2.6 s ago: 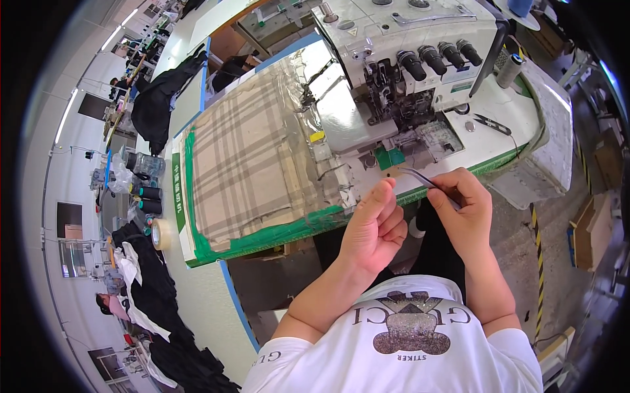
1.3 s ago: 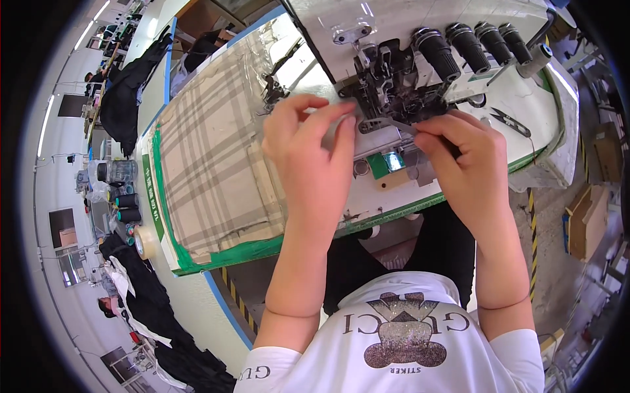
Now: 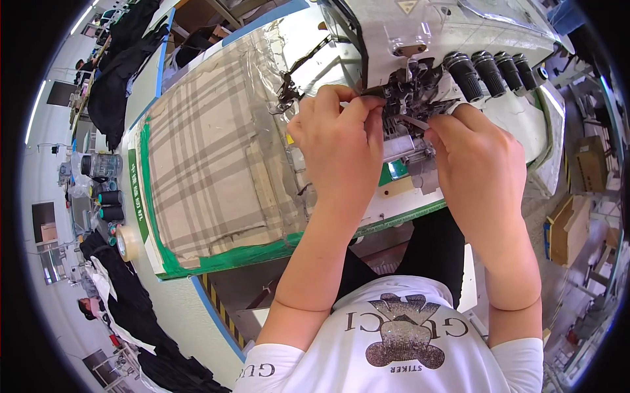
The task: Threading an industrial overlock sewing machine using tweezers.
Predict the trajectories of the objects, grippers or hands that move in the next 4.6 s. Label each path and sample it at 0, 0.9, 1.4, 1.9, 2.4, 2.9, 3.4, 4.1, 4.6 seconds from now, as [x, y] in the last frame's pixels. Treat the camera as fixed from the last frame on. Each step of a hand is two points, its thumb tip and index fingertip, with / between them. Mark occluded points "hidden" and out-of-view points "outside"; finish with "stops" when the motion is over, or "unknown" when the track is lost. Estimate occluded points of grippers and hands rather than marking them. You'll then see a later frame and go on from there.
curved metal tweezers: [421, 125] [421, 123] [422, 120] [421, 120] [421, 119] [424, 130] [426, 135] [420, 143] [413, 150]
left hand: [373, 112]/[376, 106] [380, 107]/[381, 103] [382, 107]/[381, 103] [381, 106]/[380, 103] [380, 106]/[380, 103] [381, 121]/[386, 117] [380, 117]/[380, 112] stops
right hand: [444, 143]/[446, 142] [452, 145]/[446, 140] [450, 136]/[445, 133] [453, 138]/[448, 137] [454, 138]/[452, 138] [442, 143]/[444, 139] [439, 147]/[443, 145] [431, 152]/[440, 158] [413, 159]/[418, 171]

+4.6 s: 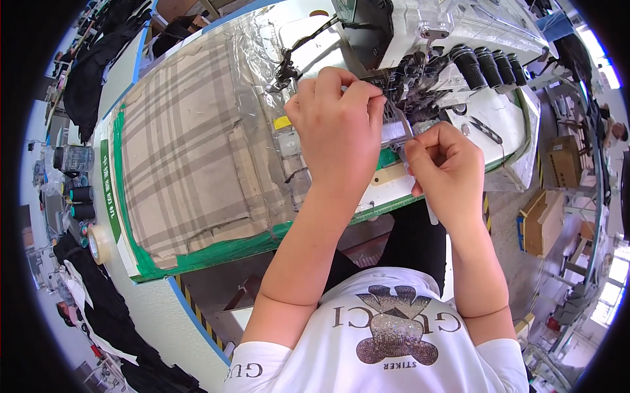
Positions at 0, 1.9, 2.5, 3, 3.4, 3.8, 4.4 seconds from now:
right hand: [410, 144]/[414, 156] [416, 143]/[422, 150] [417, 142]/[422, 148] stops

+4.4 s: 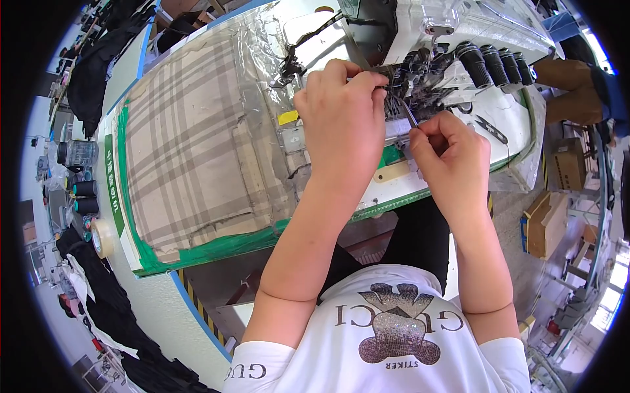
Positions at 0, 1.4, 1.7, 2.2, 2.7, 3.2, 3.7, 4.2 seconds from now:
curved metal tweezers: [412, 122] [480, 171] [485, 181] hidden hidden hidden outside outside
left hand: [377, 95]/[379, 85] [384, 114]/[382, 108] [374, 150]/[366, 146] [341, 132]/[338, 133] [342, 132]/[336, 132] [360, 145]/[362, 142] [384, 153]/[386, 147] [395, 160]/[396, 152]
right hand: [416, 135]/[425, 142] [477, 176]/[477, 171] [491, 181]/[488, 176] [483, 116]/[477, 106] [475, 141]/[478, 135] [485, 156]/[485, 152] outside outside

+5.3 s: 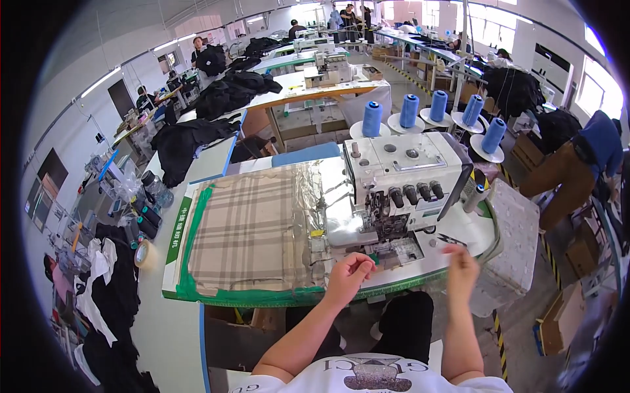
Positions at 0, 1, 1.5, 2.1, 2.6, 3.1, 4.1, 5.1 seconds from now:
curved metal tweezers: [448, 248] [395, 244] [392, 246] [396, 246] [397, 246] [390, 281] [443, 306] [402, 286]
thin sewing thread: [378, 266] [370, 249] [364, 234] [359, 234] [348, 240] [378, 265] [405, 307] [377, 278]
left hand: [371, 263]/[373, 264] [360, 254]/[360, 250] [353, 220]/[351, 221] [341, 216]/[341, 217] [316, 234]/[316, 232] [373, 260]/[378, 256] [395, 309]/[399, 303] [364, 276]/[368, 279]
right hand: [454, 249]/[446, 249] [379, 249]/[372, 245] [378, 250]/[370, 246] [381, 251]/[374, 248] [382, 249]/[375, 245] [378, 274]/[371, 271] [416, 305]/[411, 301] [403, 290]/[398, 282]

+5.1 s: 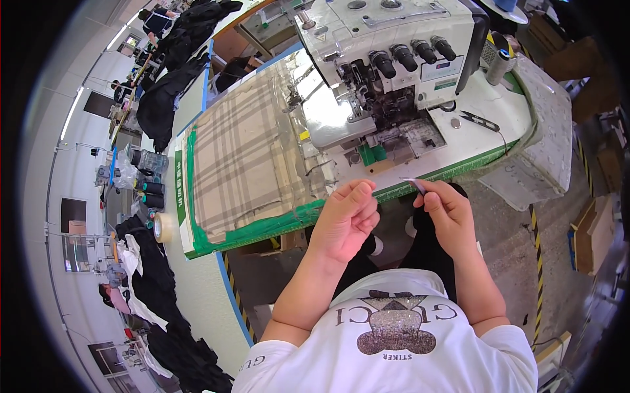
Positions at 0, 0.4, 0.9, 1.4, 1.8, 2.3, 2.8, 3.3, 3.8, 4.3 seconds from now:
curved metal tweezers: [420, 189] [407, 196] [401, 193] [400, 190] [406, 140] [373, 111] [376, 106] stops
thin sewing thread: [380, 185] [377, 187] [377, 178] [378, 175] [379, 135] hidden hidden hidden hidden hidden
left hand: [361, 185]/[368, 188] [361, 188]/[367, 195] [365, 177]/[368, 189] [361, 178]/[377, 178] [332, 157]/[328, 151] [349, 111]/[351, 106] [350, 110]/[352, 105] [352, 112]/[352, 106] [355, 110]/[353, 106] [356, 108]/[353, 104]
right hand: [422, 194]/[414, 184] [412, 208]/[413, 198] [405, 203]/[408, 194] [404, 197]/[407, 192] [417, 147]/[417, 140] [396, 124]/[390, 115] [397, 118]/[390, 110] [391, 109]/[386, 104] [388, 111]/[384, 105] [388, 113]/[384, 107]

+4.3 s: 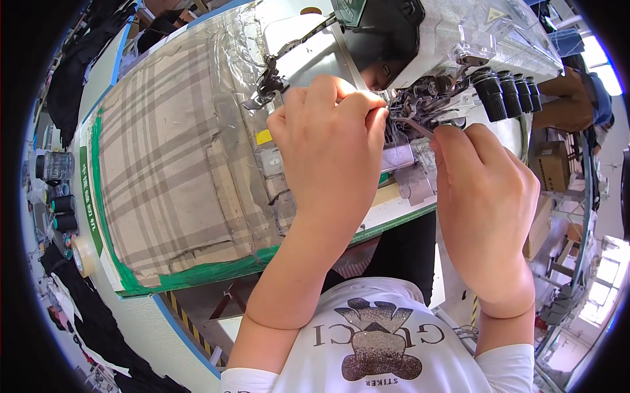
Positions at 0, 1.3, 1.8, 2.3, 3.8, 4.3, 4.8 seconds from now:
curved metal tweezers: [425, 133] [421, 133] [419, 131] [449, 205] [443, 224] [438, 231] [435, 240]
thin sewing thread: hidden hidden hidden [319, 103] [332, 120] [368, 181] [396, 232]
left hand: [375, 116]/[374, 110] [373, 114]/[370, 108] [375, 110]/[372, 107] [276, 98]/[279, 94] [312, 107]/[304, 107] [277, 180]/[275, 151] [371, 239]/[383, 234]
right hand: [446, 154]/[448, 145] [441, 160]/[446, 154] [442, 169]/[447, 165] [460, 217]/[465, 211] [449, 235]/[449, 227] [442, 243]/[441, 229] [448, 247]/[446, 239]

